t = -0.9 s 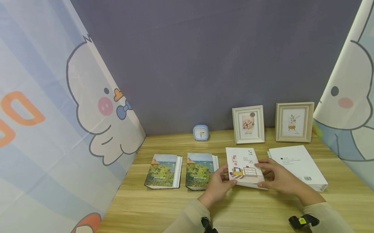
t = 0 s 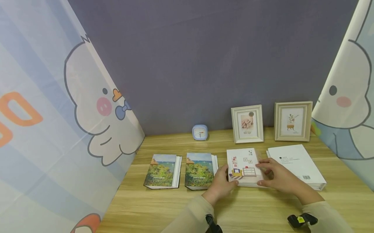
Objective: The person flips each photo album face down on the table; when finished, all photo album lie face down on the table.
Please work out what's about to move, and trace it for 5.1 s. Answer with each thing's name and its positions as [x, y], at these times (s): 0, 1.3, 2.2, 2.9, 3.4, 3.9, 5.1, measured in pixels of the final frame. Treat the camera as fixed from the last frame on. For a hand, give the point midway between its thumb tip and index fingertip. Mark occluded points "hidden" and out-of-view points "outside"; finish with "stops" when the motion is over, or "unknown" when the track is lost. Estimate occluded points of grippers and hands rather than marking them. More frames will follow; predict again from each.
left hand: [237, 175] [216, 166] [183, 166] [182, 167] [185, 169] [188, 173] [188, 170]
right hand: [259, 178] [255, 169] [231, 164] [219, 167] [215, 172] [214, 177] [211, 177]

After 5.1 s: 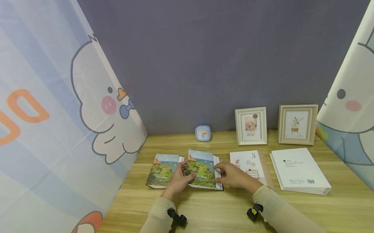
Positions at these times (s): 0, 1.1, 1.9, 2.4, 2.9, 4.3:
left hand: [190, 170] [194, 171] [195, 172] [197, 173] [199, 174] [206, 171]
right hand: [214, 178] [219, 167] [221, 165] [224, 166] [223, 165] [215, 166]

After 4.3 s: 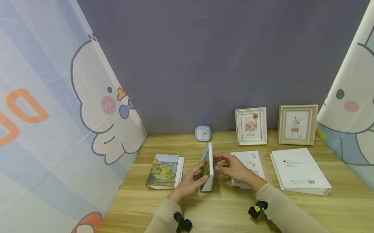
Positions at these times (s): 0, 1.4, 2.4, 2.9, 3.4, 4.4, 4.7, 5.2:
left hand: [206, 171] [195, 168] [193, 168] [196, 171] [196, 173] [196, 175] stops
right hand: [215, 166] [212, 173] [215, 173] [216, 174] [216, 174] [216, 177] stops

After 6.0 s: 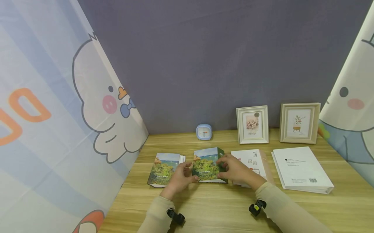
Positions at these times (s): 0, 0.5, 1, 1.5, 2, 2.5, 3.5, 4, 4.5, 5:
green landscape photo album: [166, 170] [166, 170] [166, 170] [166, 170] [166, 169] [170, 168] [168, 165] [174, 166] stops
left hand: [194, 173] [183, 169] [165, 167] [151, 168] [150, 172] [156, 173] [155, 172] [160, 172] [165, 173] [171, 172]
right hand: [216, 173] [210, 171] [201, 172] [191, 174] [184, 177] [179, 186] [180, 180] [182, 177] [184, 175] [184, 171]

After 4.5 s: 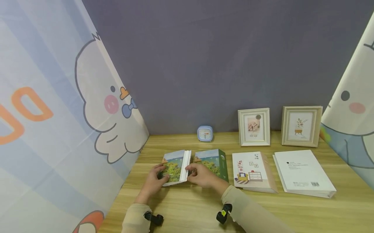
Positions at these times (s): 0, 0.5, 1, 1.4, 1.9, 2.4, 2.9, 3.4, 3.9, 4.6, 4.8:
left hand: [166, 174] [172, 173] [174, 173] [176, 171] [176, 168] [174, 166] [171, 166] [164, 165] [158, 165] [161, 171] [164, 174]
right hand: [185, 177] [185, 172] [185, 168] [183, 169] [181, 169] [177, 171] [177, 175] [180, 180] stops

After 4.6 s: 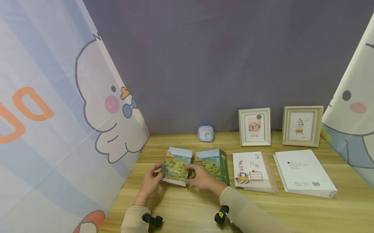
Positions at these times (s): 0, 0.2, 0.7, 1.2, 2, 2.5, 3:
left hand: [162, 171] [165, 174] [166, 178] [165, 179] stops

